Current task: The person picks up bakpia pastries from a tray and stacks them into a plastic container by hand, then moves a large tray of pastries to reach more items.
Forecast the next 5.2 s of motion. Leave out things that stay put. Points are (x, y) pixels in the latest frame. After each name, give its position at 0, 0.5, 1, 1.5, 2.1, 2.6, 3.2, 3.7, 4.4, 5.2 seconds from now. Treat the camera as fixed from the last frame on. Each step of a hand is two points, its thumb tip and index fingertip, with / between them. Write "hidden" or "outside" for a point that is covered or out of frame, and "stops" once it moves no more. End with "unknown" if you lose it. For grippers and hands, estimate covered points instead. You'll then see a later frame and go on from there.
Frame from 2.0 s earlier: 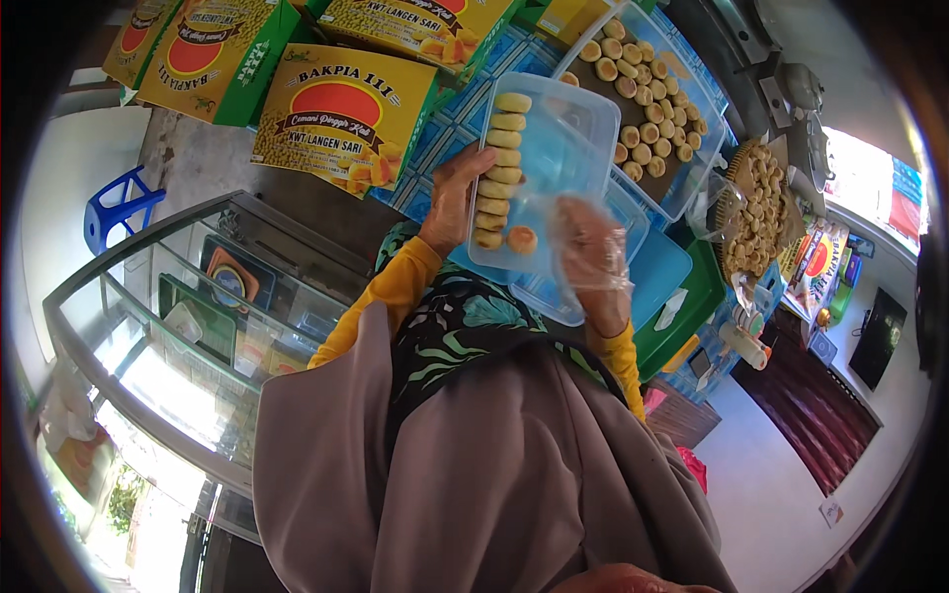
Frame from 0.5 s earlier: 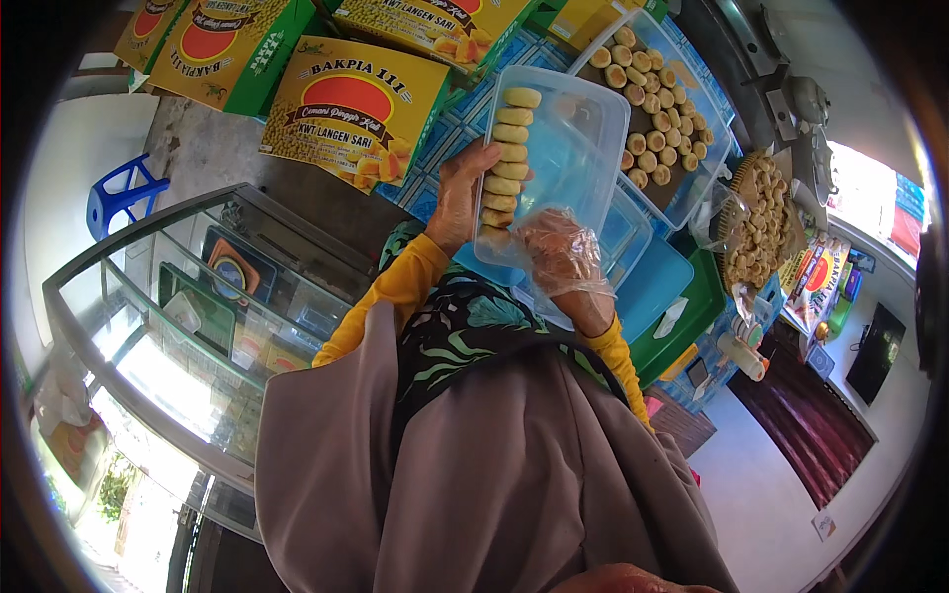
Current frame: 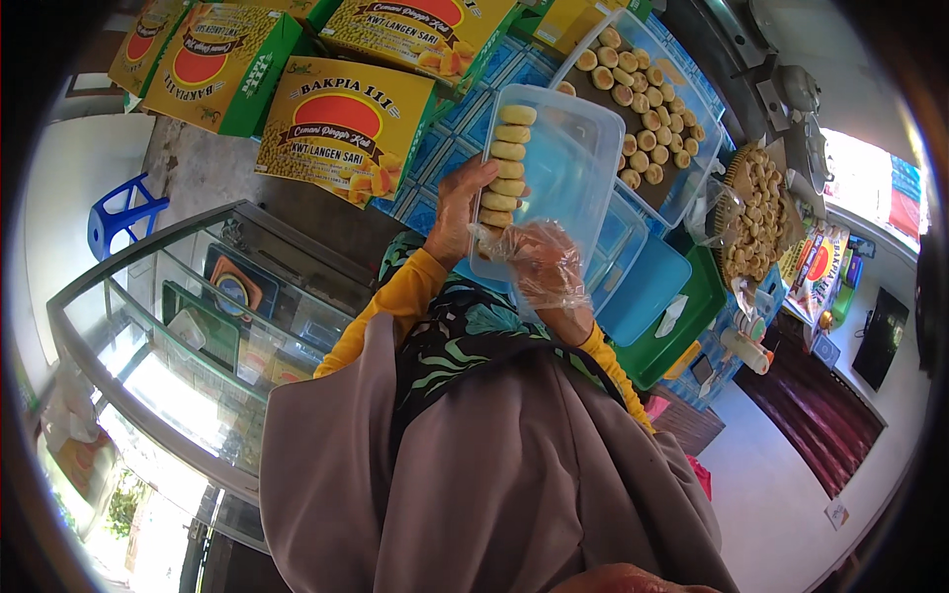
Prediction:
clear rectangular plastic container: (546, 184) (542, 198) (537, 204) (495, 212) (493, 212) (510, 194) (531, 194) (490, 216) (480, 215) (503, 198)
browned round bakpia pastry: hidden hidden hidden (486, 276) (485, 276) (497, 260) (488, 272) (480, 282) (472, 282) (491, 268)
pair of round bakpia pastries: hidden hidden hidden hidden hidden hidden (519, 238) (488, 259) (478, 259) (498, 244)
left hand: (484, 162)/(511, 165) (478, 172)/(511, 177) (481, 179)/(500, 182) (435, 193)/(470, 190) (428, 194)/(465, 192) (444, 173)/(478, 176) (469, 170)/(499, 170) (425, 200)/(460, 193) (417, 200)/(451, 192) (435, 180)/(469, 177)
right hand: (518, 260)/(513, 239) (513, 246)/(510, 225) (514, 232)/(522, 197) (611, 121)/(612, 102) (586, 68)/(597, 59) (574, 78)/(587, 62) (528, 256)/(511, 220) (602, 86)/(598, 77) (581, 103)/(584, 95) (563, 112)/(568, 94)

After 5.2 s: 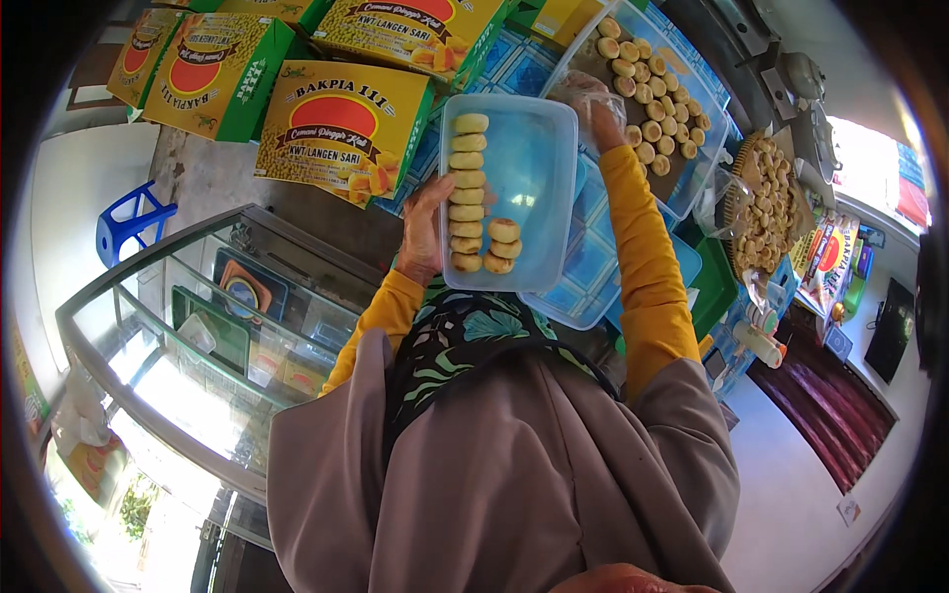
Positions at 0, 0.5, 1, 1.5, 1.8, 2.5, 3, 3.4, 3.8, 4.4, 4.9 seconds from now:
clear rectangular plastic container: (509, 193) (525, 190) (535, 189) (511, 200) (498, 197) (516, 195) (534, 194) (542, 197) (513, 195) stops
browned round bakpia pastry: (498, 264) (514, 259) (522, 259) (508, 275) (501, 270) (514, 266) (523, 265) (526, 267) (507, 265) stops
pair of round bakpia pastries: (504, 240) (518, 232) (514, 242) (509, 252) (499, 247) (513, 243) (525, 242) (529, 245) (509, 243) stops
pair of round bakpia pastries: hidden (573, 183) (529, 207) (511, 214) (500, 211) (513, 206) (528, 207) (534, 213) (513, 210) stops
pair of round bakpia pastries: hidden hidden hidden hidden hidden hidden (542, 170) (538, 179) (514, 174) stops
left hand: (439, 176)/(474, 173) (457, 171)/(491, 171) (474, 173)/(501, 169) (444, 185)/(482, 183) (437, 187)/(465, 179) (460, 179)/(484, 166) (477, 178)/(502, 168) (486, 181)/(509, 165) (459, 179)/(486, 161) stops
right hand: (569, 105)/(573, 87) (576, 181)/(576, 137) (539, 232)/(537, 190) (640, 137)/(640, 126) (624, 127)/(637, 135) (617, 128)/(615, 122) (556, 182)/(541, 159) (564, 178)/(551, 140) (674, 100)/(685, 99) (617, 67)/(626, 67) (595, 69)/(595, 57)

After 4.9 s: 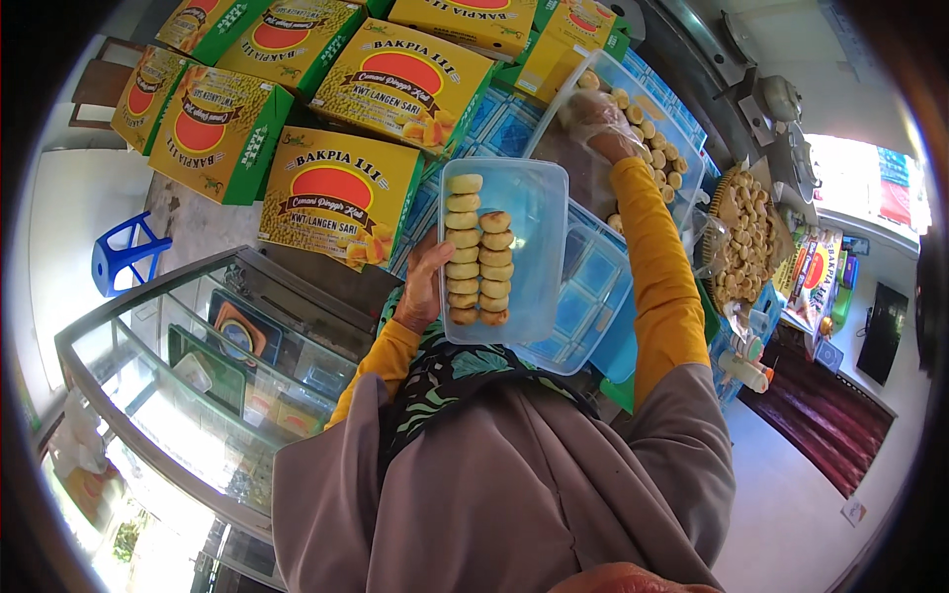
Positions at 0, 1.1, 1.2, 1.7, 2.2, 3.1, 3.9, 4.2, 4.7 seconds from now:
clear rectangular plastic container: (501, 251) (501, 253) (491, 254) (502, 259) (521, 262) (513, 235) (514, 240) (518, 245) (521, 262)
browned round bakpia pastry: (494, 317) (500, 321) (493, 320) (496, 324) (505, 329) (511, 305) (508, 310) hidden hidden
pair of round bakpia pastries: (494, 296) (501, 300) (493, 300) (496, 304) (507, 308) (509, 283) (508, 287) hidden hidden
pair of round bakpia pastries: (495, 265) (501, 269) (493, 269) (497, 273) (511, 277) (508, 250) (511, 256) hidden hidden
pair of round bakpia pastries: (497, 231) (502, 235) (491, 235) (498, 240) (513, 246) (505, 215) (509, 221) hidden hidden
pair of round bakpia pastries: hidden hidden hidden (603, 175) (518, 210) (507, 177) (511, 184) (517, 190) hidden
left hand: (447, 245)/(466, 219) (437, 247)/(463, 231) (440, 247)/(465, 229) (449, 252)/(466, 227) (467, 253)/(490, 230) (454, 224)/(482, 208) (458, 230)/(483, 213) (461, 234)/(485, 218) (469, 249)/(494, 231)
right hand: (575, 121)/(575, 109) (617, 166)/(622, 158) (611, 175)/(615, 172) (597, 179)/(604, 171) (520, 240)/(523, 191) (549, 296)/(562, 239) (527, 293)/(561, 243) (516, 279)/(553, 226) (506, 263)/(542, 215)

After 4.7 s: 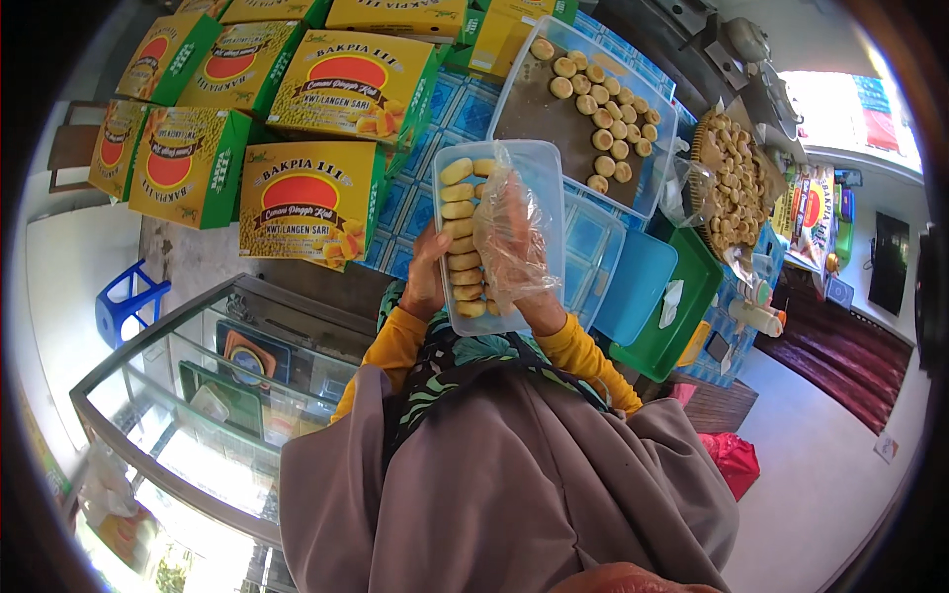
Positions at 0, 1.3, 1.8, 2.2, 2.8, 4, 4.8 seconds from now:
clear rectangular plastic container: (498, 237) (489, 245) (492, 243) (500, 236) (512, 248) (520, 235) (511, 244)
browned round bakpia pastry: hidden (482, 305) (475, 306) (488, 298) (500, 310) (509, 303) hidden
left hand: (443, 234)/(468, 212) (428, 251)/(456, 208) (427, 251)/(453, 209) (445, 242)/(469, 202) (460, 246)/(479, 210) (451, 229)/(488, 200) (448, 245)/(480, 207)
right hand: (483, 240)/(508, 186) (602, 130)/(602, 104) (556, 90)/(557, 85) (527, 190)/(545, 147) (495, 207)/(500, 169) (561, 240)/(567, 198) (497, 229)/(507, 184)

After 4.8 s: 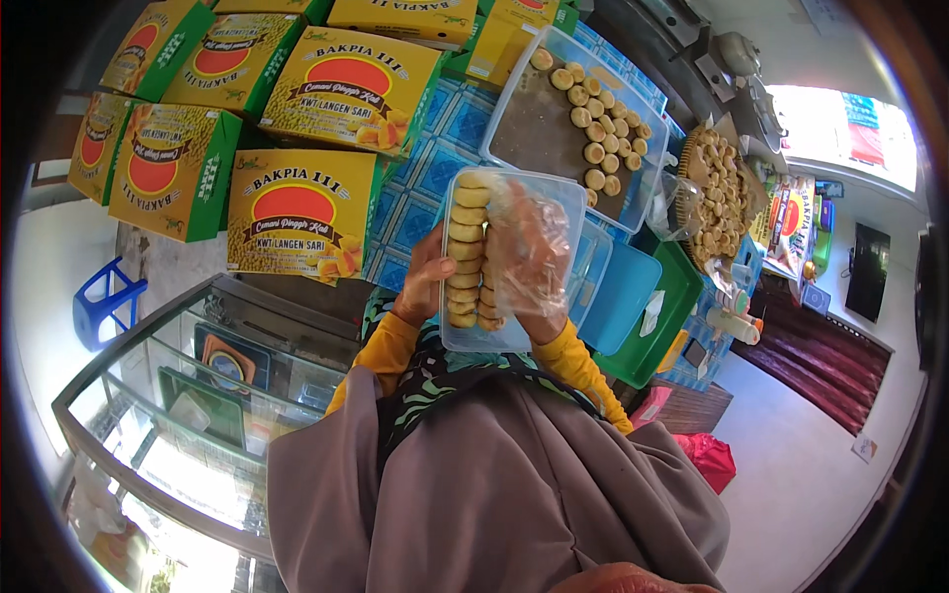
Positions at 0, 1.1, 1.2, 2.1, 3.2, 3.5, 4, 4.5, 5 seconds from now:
clear rectangular plastic container: (510, 259) (473, 254) (479, 250) (511, 262) (454, 256) (462, 255) (459, 250) (482, 232) (481, 242)
browned round bakpia pastry: hidden (464, 318) (469, 315) (496, 327) (474, 324) (478, 324) (473, 320) (489, 304) (492, 316)
pair of round bakpia pastries: hidden hidden hidden hidden hidden (566, 83) (539, 101) (533, 231) (521, 243)
left hand: (449, 260)/(478, 220) (411, 258)/(440, 219) (418, 251)/(448, 214) (462, 256)/(483, 222) (391, 272)/(415, 242) (398, 270)/(417, 239) (404, 256)/(427, 225) (425, 226)/(452, 205) (424, 244)/(457, 217)
right hand: (497, 244)/(512, 201) (528, 71)/(534, 62) (539, 77)/(547, 69) (539, 236)/(531, 203) (597, 84)/(593, 82) (557, 81)/(562, 76) (547, 104)/(545, 92) (542, 237)/(537, 200) (552, 244)/(538, 221)

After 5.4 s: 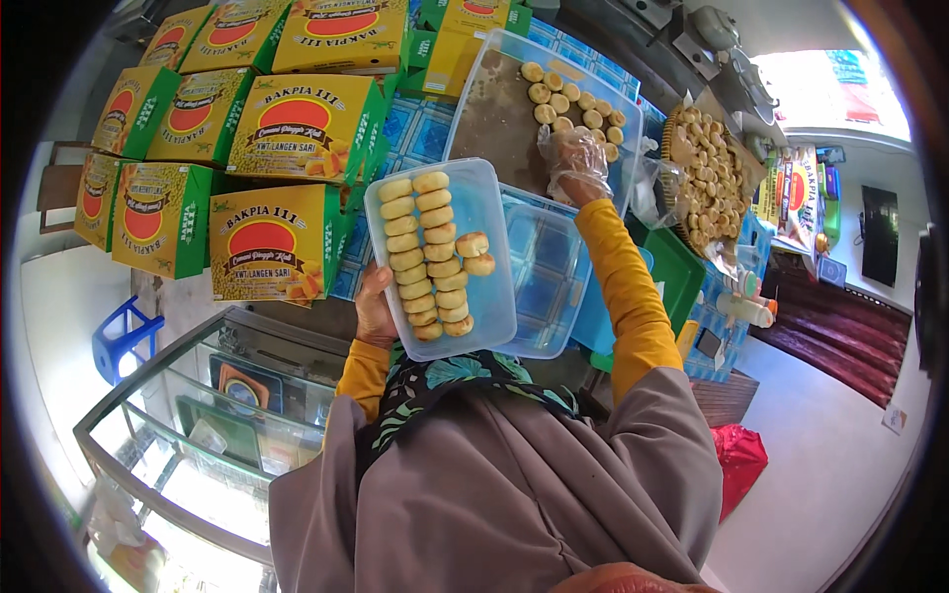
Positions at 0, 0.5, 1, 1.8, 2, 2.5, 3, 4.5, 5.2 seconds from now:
clear rectangular plastic container: (442, 258) (444, 259) (447, 268) (457, 262) (453, 254) (467, 238) (461, 232) (473, 243) (462, 252)
browned round bakpia pastry: (458, 326) (454, 327) (460, 334) (467, 329) (465, 323) (474, 311) (470, 307) (477, 317) (470, 324)
pair of round bakpia pastries: (476, 254) (473, 254) (479, 262) (485, 239) (482, 226) (494, 216) (499, 274) (510, 283) (460, 275)
browned round bakpia pastry: hidden (535, 156) (469, 193) (478, 191) (474, 183) (488, 165) (474, 165) (486, 181) (477, 187)
left hand: (380, 268)/(408, 239) (383, 270)/(409, 235) (387, 274)/(420, 245) (403, 265)/(430, 238) (396, 260)/(423, 228) (406, 240)/(435, 208) (402, 233)/(429, 206) (417, 237)/(443, 222) (408, 252)/(434, 230)
right hand: (561, 156)/(565, 146) (523, 162)/(527, 140) (476, 196)/(467, 181) (487, 198)/(487, 190) (536, 153)/(529, 144) (509, 225)/(496, 199) (501, 275)/(496, 254) (519, 293)/(506, 245) (491, 276)/(449, 241)

